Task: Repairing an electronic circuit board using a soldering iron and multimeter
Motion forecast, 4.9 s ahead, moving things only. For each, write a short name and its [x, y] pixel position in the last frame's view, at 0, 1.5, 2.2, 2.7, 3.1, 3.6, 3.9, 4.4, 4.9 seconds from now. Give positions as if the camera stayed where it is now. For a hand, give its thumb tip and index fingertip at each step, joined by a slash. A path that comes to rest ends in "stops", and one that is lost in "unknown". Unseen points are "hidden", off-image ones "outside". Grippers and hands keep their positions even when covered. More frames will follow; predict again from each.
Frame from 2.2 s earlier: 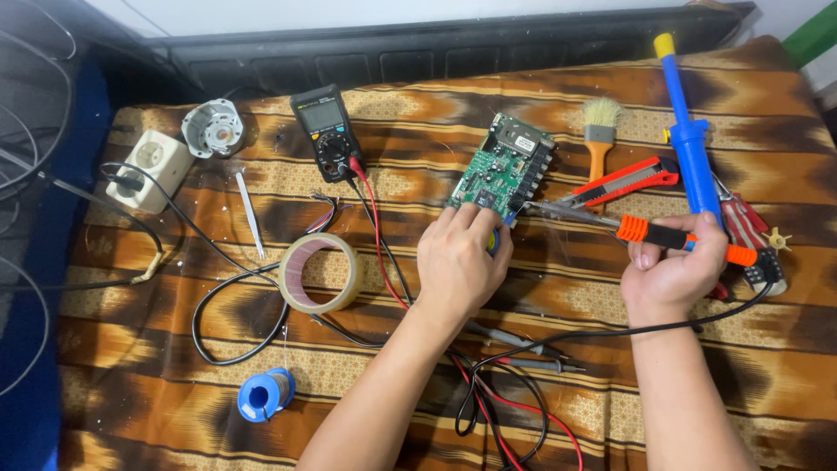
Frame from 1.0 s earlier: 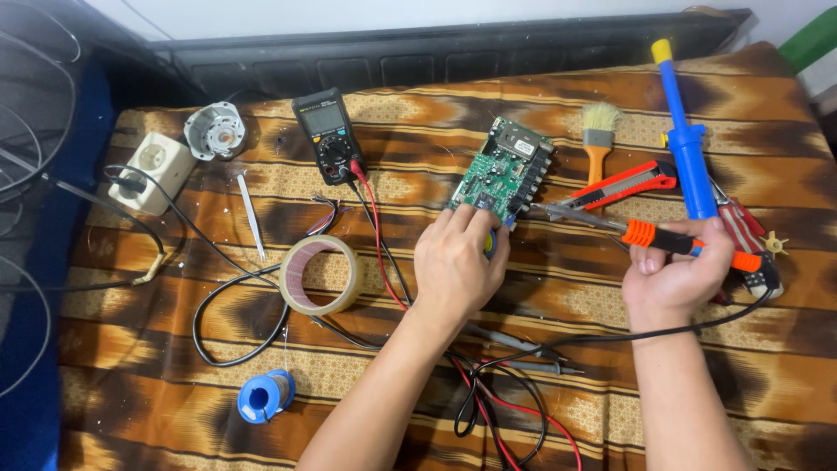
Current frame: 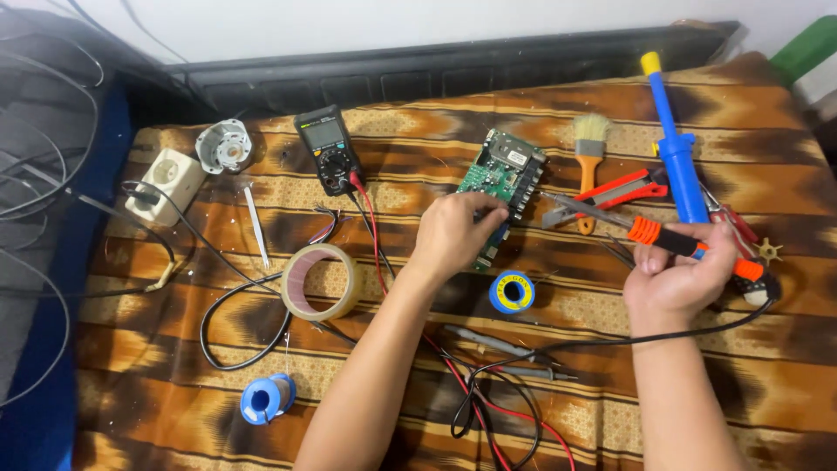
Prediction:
orange soldering iron: [660, 237] [658, 234] [653, 234] [642, 236] [623, 238] [623, 237] [625, 236] [632, 233] [637, 231]
left hand: [505, 211]/[503, 208] [503, 226]/[504, 218] [481, 216]/[486, 218] [468, 200]/[466, 204] [462, 191]/[459, 193] [476, 191]/[470, 200] [481, 198]/[476, 196] [495, 185]/[491, 188] [500, 182]/[495, 185]
right hand: [727, 228]/[679, 239] [722, 226]/[674, 241] [719, 228]/[669, 239] [709, 233]/[660, 236] [682, 236]/[637, 239] [681, 238]/[638, 236] [684, 237]/[641, 236] [687, 235]/[645, 235] [693, 233]/[650, 233]

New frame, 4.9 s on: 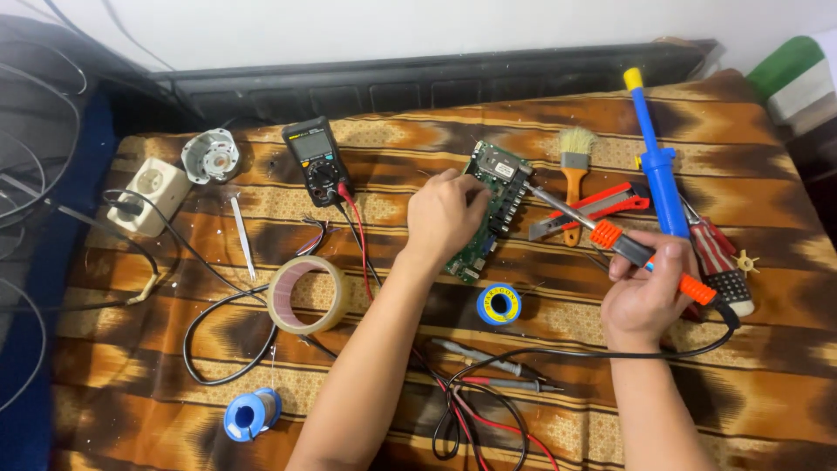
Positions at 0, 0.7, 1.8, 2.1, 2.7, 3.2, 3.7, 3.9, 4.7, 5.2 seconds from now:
orange soldering iron: [621, 243] [617, 244] [617, 245] [618, 246] [609, 222] [570, 206] [560, 212] [552, 208] [543, 196] [540, 194]
left hand: [488, 193]/[483, 196] [482, 194]/[471, 199] [477, 196]/[467, 207] stops
right hand: [674, 246]/[633, 245] [670, 248]/[631, 246] [670, 248]/[631, 246] [672, 251]/[633, 247] [653, 213]/[633, 221] [588, 183]/[586, 201] [567, 191]/[576, 212] [551, 184]/[567, 201] [531, 169]/[546, 188] [528, 167]/[545, 189]

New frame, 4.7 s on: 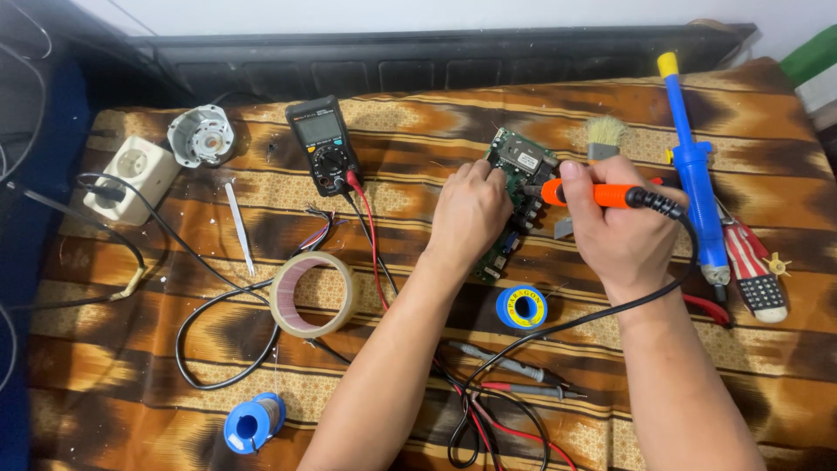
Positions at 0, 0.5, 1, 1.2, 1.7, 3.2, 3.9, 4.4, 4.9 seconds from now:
orange soldering iron: [582, 194] [579, 191] [580, 191] [579, 192] [579, 192] [605, 203] [663, 220] [657, 225] [552, 259]
left hand: [493, 193]/[491, 195] [494, 192]/[492, 195] [493, 191]/[492, 196] [495, 193]/[493, 196] [495, 192]/[493, 196] [498, 194]/[492, 196] [512, 200]/[491, 195] [513, 196]/[499, 197] [544, 251]/[557, 250]
right hand: [572, 164]/[585, 185] [569, 161]/[584, 186] [569, 162]/[587, 187] [567, 162]/[584, 189] [566, 161]/[583, 187] [606, 175]/[616, 192] [669, 251]/[675, 214] [662, 254]/[668, 221] [535, 292]/[583, 249]

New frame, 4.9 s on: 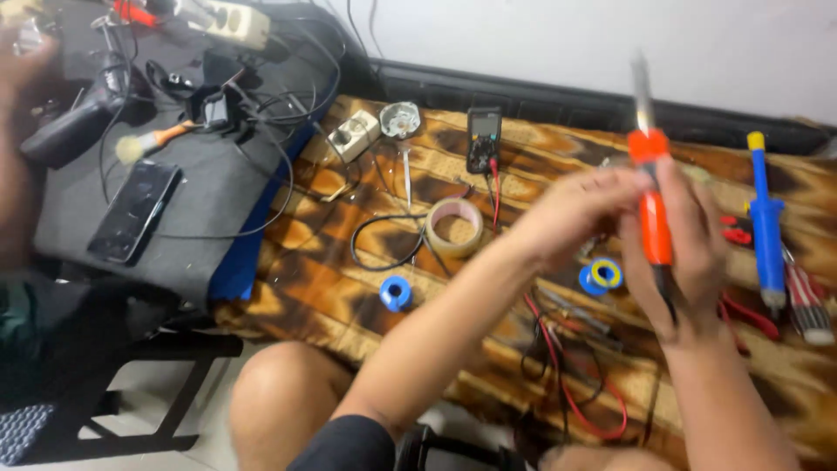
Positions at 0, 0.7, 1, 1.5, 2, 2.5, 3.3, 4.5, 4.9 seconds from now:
orange soldering iron: [651, 177] [397, 159] [389, 170] [385, 172] [395, 179] stops
thin piece of wire: hidden hidden hidden hidden hidden hidden hidden [682, 266] [624, 278]
left hand: [644, 186]/[650, 192] [400, 162]/[390, 167] [396, 169]/[387, 178] [394, 165]/[358, 174] [413, 166]/[389, 159] [471, 213]/[465, 194] [533, 324]/[542, 310] [516, 307]/[523, 300] [630, 298]/[642, 250]
right hand: [636, 203]/[671, 166] [427, 426]/[420, 367] [433, 402]/[433, 357] [554, 276]/[544, 273] [615, 328]/[627, 317] [638, 313]/[632, 309] [634, 286]/[633, 292] [705, 273]/[689, 265] [622, 285]/[610, 293]

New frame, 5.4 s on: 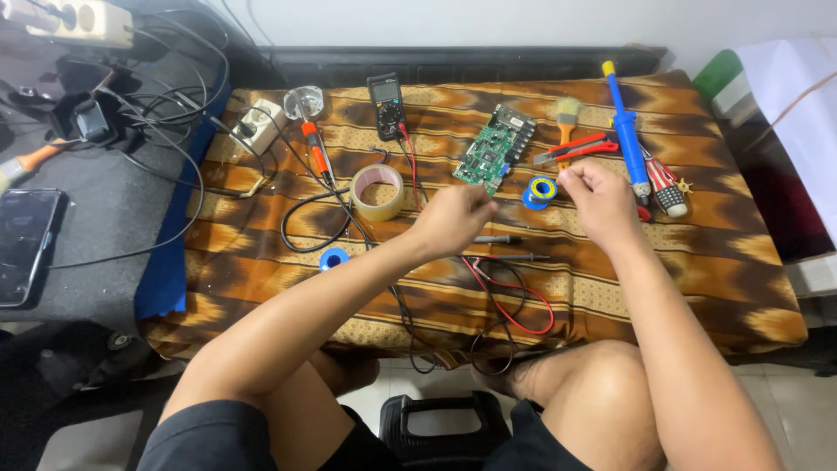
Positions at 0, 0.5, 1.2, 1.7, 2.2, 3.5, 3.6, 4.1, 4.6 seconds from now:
red-handled pliers: [641, 213] [641, 213] [641, 213] [641, 213] [641, 213] [605, 204] [605, 205] [603, 199] [531, 182]
thin piece of wire: [526, 194] [507, 191] [533, 180] [522, 190] [520, 186] [497, 184] [496, 183] [488, 178] [494, 162]
left hand: [496, 208]/[490, 213] [507, 189]/[510, 191] [509, 189]/[511, 191] [510, 193]/[511, 191] [507, 190]/[506, 190] [487, 183]/[485, 185] [485, 182]/[484, 184] [480, 178]/[477, 184] [483, 164]/[485, 170]
right hand: [565, 174]/[561, 180] [513, 200]/[515, 205] [565, 175]/[552, 169] [536, 184]/[532, 186] [534, 190]/[529, 171] [598, 224]/[616, 201] [599, 224]/[616, 210] [598, 208]/[612, 210] [524, 194]/[527, 182]

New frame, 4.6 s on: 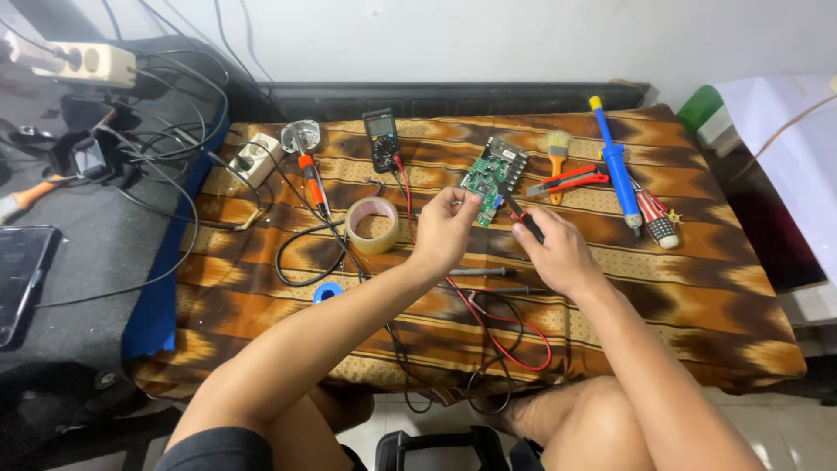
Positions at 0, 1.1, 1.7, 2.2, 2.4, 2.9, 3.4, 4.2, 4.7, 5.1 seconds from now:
red-handled pliers: [523, 217] [528, 218] [576, 214] [577, 232] [577, 239] [578, 257] stops
red utility knife: [569, 181] [569, 181] [569, 181] [569, 181] [569, 181] [560, 183] [553, 163] [552, 167] [547, 170] [545, 171]
blue solder spool with yellow label: [532, 225] [532, 225] [532, 225] [532, 225] [530, 234] [558, 242] stops
thin piece of wire: [487, 198] [492, 200] [474, 193] [476, 198] [479, 211] hidden hidden [510, 197] stops
left hand: [476, 200]/[478, 205] [482, 202]/[482, 206] [466, 194]/[469, 194] [471, 200]/[473, 201] [472, 213]/[473, 215] [497, 214]/[489, 215] [496, 200]/[488, 210] [501, 212]/[494, 214] stops
right hand: [517, 228]/[519, 216] [523, 225]/[528, 227] [563, 221]/[576, 230] [527, 230]/[538, 187] [530, 233]/[523, 221] [574, 194]/[563, 175] [556, 191]/[555, 174] [522, 193]/[520, 203] [518, 195]/[511, 199] [514, 197]/[510, 201]

